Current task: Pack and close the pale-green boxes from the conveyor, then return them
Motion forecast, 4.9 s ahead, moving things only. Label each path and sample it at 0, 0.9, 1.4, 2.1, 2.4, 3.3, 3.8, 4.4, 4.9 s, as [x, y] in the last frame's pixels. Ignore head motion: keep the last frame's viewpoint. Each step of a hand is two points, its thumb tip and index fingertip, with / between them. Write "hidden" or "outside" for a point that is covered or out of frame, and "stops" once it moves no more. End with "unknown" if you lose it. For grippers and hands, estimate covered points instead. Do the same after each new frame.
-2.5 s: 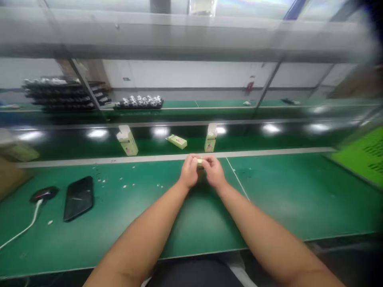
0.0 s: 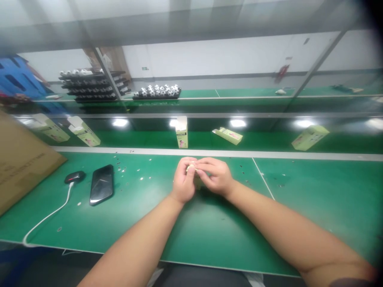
pale-green box: [194, 172] [275, 132] [380, 139] stops
pale-green box: [229, 136] [229, 136] [240, 127] [198, 173] [203, 172] [206, 177] [205, 171] [249, 133] [249, 133]
pale-green box: [182, 132] [182, 132] [182, 132] [182, 132] [182, 132] [182, 132] [182, 132] [259, 133] [265, 148]
left hand: [192, 166]/[195, 167] [205, 169]/[205, 164] [205, 168]/[206, 165] [192, 163]/[206, 161] [203, 168]/[203, 159] [201, 168]/[205, 166] [199, 168]/[201, 161] [206, 168]/[209, 167] [204, 168]/[207, 168]
right hand: [199, 172]/[192, 169] [272, 130]/[275, 121] [251, 140]/[252, 126] [211, 163]/[203, 160] [205, 167]/[206, 159] [210, 176]/[202, 168] [205, 183]/[199, 168] [252, 133]/[280, 121] [250, 147]/[262, 146]

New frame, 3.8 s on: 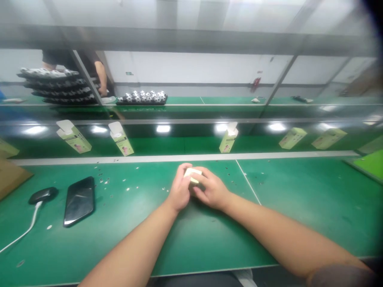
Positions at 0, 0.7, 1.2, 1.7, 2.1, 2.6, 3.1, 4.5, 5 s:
pale-green box: [193, 176] [287, 137] stops
pale-green box: [229, 138] [240, 138] [245, 151] [183, 185] [185, 184] [181, 185] [177, 179] [246, 138] [246, 138]
pale-green box: [121, 139] [121, 139] [121, 139] [121, 139] [121, 139] [121, 139] [121, 139] [187, 142] [177, 166]
left hand: [188, 174]/[190, 167] [195, 173]/[197, 171] [193, 173]/[195, 173] [170, 169]/[183, 164] [184, 171]/[187, 162] [186, 174]/[187, 171] [181, 172]/[186, 172] [175, 167]/[168, 159] [168, 166]/[175, 162]
right hand: [195, 188]/[188, 174] [234, 137]/[256, 127] [233, 151]/[243, 149] [195, 172]/[183, 167] [189, 171]/[189, 164] [191, 180]/[190, 173] [188, 178]/[188, 175] [181, 154]/[187, 144] [180, 164]/[174, 163]

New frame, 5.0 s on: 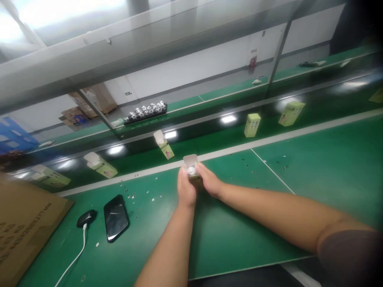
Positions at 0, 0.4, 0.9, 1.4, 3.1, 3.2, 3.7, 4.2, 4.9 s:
pale-green box: [192, 169] [192, 182] [189, 181] [189, 181] [235, 136] stops
pale-green box: [164, 145] [164, 145] [164, 145] [164, 145] [179, 170] [178, 171] [186, 179] [184, 189] [176, 181]
left hand: [184, 170]/[189, 165] [186, 174]/[189, 174] [187, 171]/[190, 170] [188, 171]/[190, 171] [188, 169]/[182, 159] [181, 169]/[181, 159] [189, 172]/[187, 162] [184, 176]/[191, 177] [186, 173]/[190, 173]
right hand: [195, 166]/[189, 167] [196, 171]/[192, 174] [193, 175]/[189, 173] [196, 178]/[188, 172] unknown

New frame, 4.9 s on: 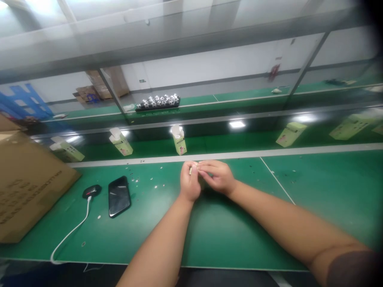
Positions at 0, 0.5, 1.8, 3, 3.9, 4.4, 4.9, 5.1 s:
pale-green box: [195, 170] [197, 172] [307, 128] stops
pale-green box: [178, 140] [178, 140] [190, 157] [194, 168] [209, 137] [287, 128] stops
pale-green box: [121, 141] [121, 141] [121, 141] [121, 141] [121, 141] [176, 137] [198, 147] [218, 159]
left hand: [195, 167]/[197, 168] [193, 168]/[195, 166] [182, 161]/[190, 155] [192, 162]/[196, 161] [193, 163]/[189, 158] [179, 136]/[170, 136] [190, 137]/[195, 143] [198, 147]/[205, 154]
right hand: [202, 172]/[197, 171] [202, 180]/[194, 175] [189, 169]/[191, 151] [198, 165]/[192, 163] [205, 137]/[205, 127] unknown

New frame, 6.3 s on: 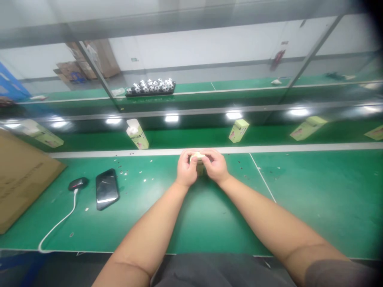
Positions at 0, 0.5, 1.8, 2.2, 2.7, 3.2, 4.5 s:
pale-green box: [199, 162] [200, 159] [229, 132] [234, 135] stops
pale-green box: [137, 134] [137, 134] hidden [195, 157] [189, 166] [187, 164] [223, 129]
right hand: [201, 158]/[199, 156] [201, 159]/[199, 157] [213, 140]/[221, 126] [190, 155]/[184, 153] [195, 164]/[190, 161] [195, 163]/[187, 160] [218, 134]/[227, 120]

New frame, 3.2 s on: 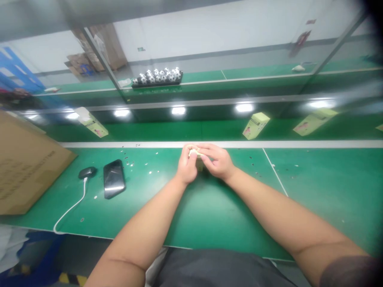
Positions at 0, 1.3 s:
pale-green box: [196, 156] [236, 119]
right hand: [202, 157]/[194, 153] [228, 126]/[240, 110]

